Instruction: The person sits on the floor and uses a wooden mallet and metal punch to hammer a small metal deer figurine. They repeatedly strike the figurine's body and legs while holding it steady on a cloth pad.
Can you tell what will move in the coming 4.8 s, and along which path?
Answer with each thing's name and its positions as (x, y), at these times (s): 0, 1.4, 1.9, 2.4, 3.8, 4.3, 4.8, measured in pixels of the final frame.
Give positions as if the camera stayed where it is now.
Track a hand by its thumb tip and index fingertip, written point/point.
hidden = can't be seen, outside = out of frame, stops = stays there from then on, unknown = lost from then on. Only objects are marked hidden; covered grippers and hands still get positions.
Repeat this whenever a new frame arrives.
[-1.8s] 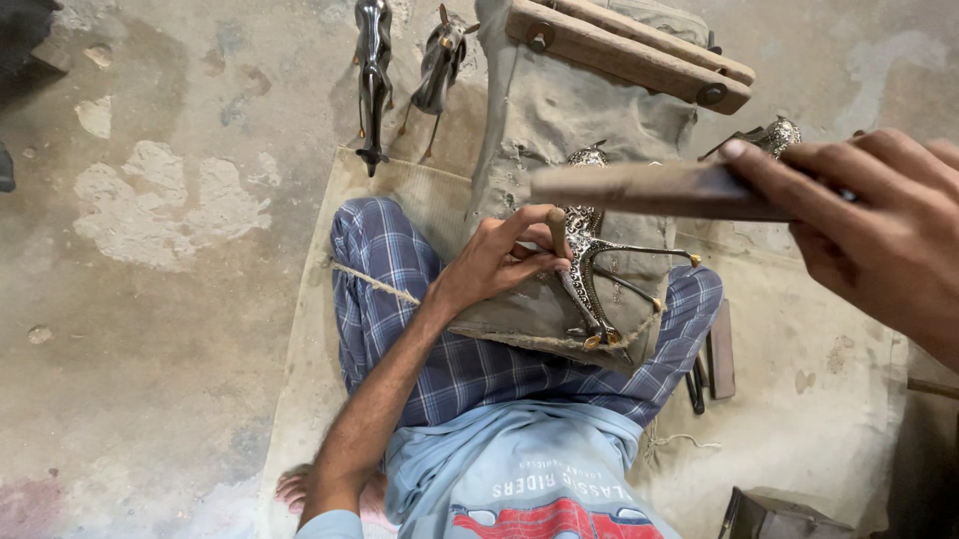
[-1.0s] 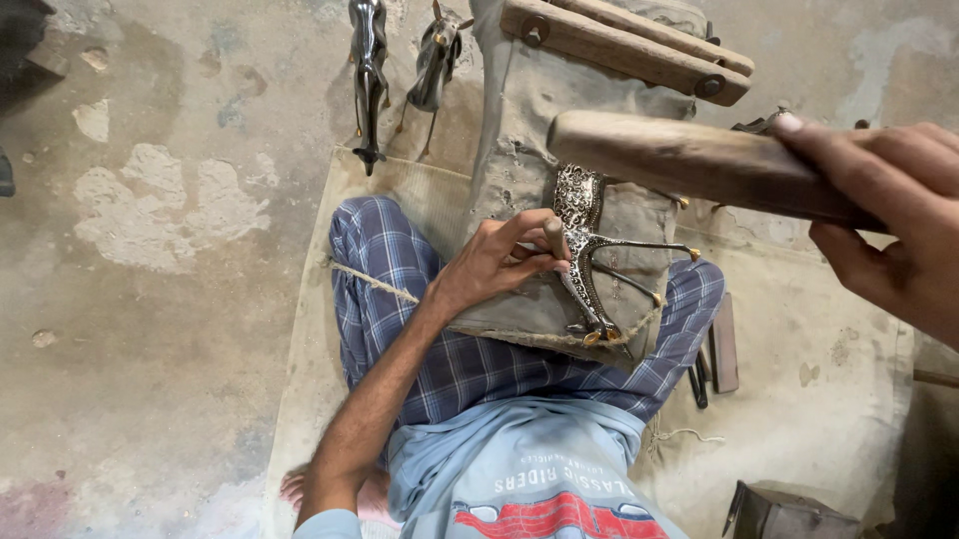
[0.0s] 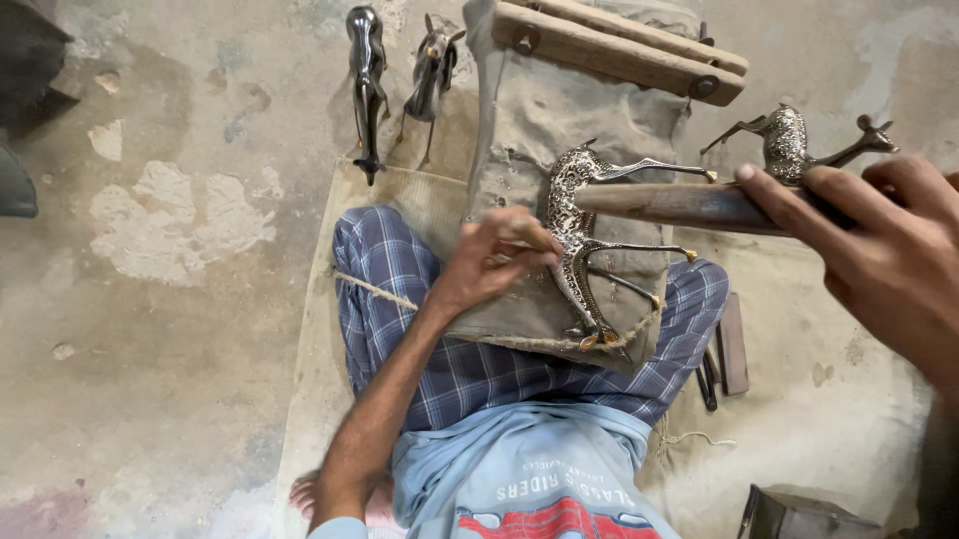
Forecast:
wooden mallet: (719, 208) (626, 390) stops
metal punch: (536, 240) (577, 386) (505, 369) (495, 355) (577, 283) (586, 362) (512, 417)
engraved metal deer figurine: (571, 228) (559, 191) (560, 213) (642, 170) (629, 454) (584, 439) (558, 423)
frayed rope: (502, 340) (525, 347) (543, 362) (530, 356) (609, 298) (627, 389) (570, 425)
left hand: (549, 250)/(543, 220) (574, 397)/(585, 374) (517, 384)/(520, 356) (520, 374)/(514, 342) (609, 303)/(604, 281) (613, 392)/(604, 362) (527, 425)/(547, 398)
right hand: (835, 234)/(758, 183) (517, 262)/(548, 150) (574, 186)/(509, 179) (663, 165)/(601, 130) (546, 476)/(603, 402) (514, 475)/(538, 397) (496, 473)/(513, 387)

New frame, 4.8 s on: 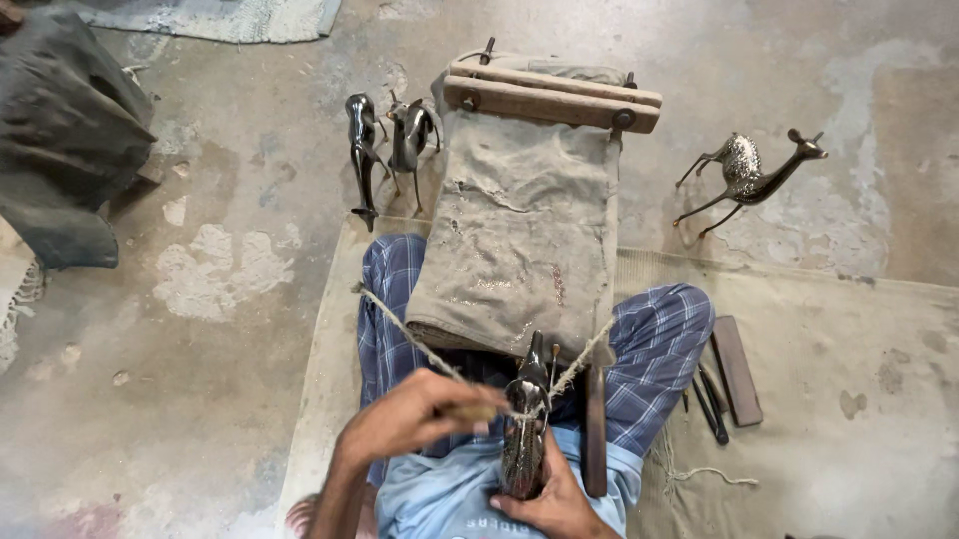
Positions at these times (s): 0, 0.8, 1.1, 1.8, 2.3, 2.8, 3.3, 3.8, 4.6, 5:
wooden mallet: (596, 424) (596, 424) (584, 427) (778, 281) (658, 240) (660, 225) (658, 246) (652, 250) (690, 246) (703, 238)
metal punch: (472, 412) (465, 312) (497, 302) (537, 285) (536, 288) (538, 291) (538, 290) (538, 301) (544, 316) (520, 276)
engraved metal deer figurine: (524, 427) (518, 407) stops
frayed rope: (517, 415) (515, 396) stops
left hand: (485, 420)/(506, 397) (485, 334)/(468, 284) (514, 333)/(486, 271) (540, 326)/(532, 262) (540, 326)/(531, 268) (542, 332)/(534, 269) (541, 335)/(532, 277) (541, 343)/(530, 285) (541, 356)/(541, 295) (528, 317)/(515, 258)
right hand: (498, 503)/(521, 419) (570, 472)/(559, 436) (575, 423)/(603, 391) (737, 340)/(771, 292) (724, 280)/(684, 219) (736, 274)/(691, 218) (729, 277)/(683, 215) (731, 277)/(680, 223) (758, 314)/(709, 234) (773, 297)/(747, 212)

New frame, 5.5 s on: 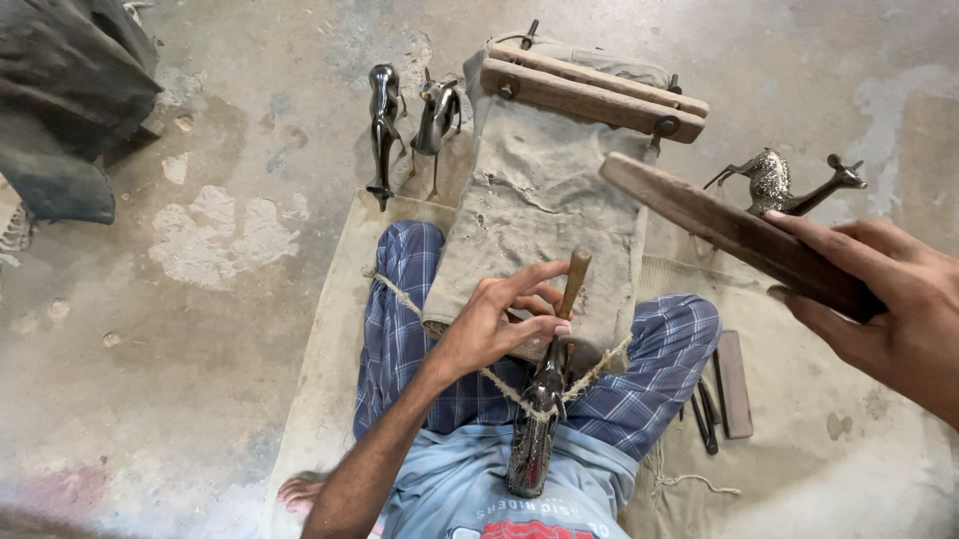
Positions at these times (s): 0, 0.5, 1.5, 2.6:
right hand: (787, 302)/(781, 219) (802, 303)/(767, 209) stops

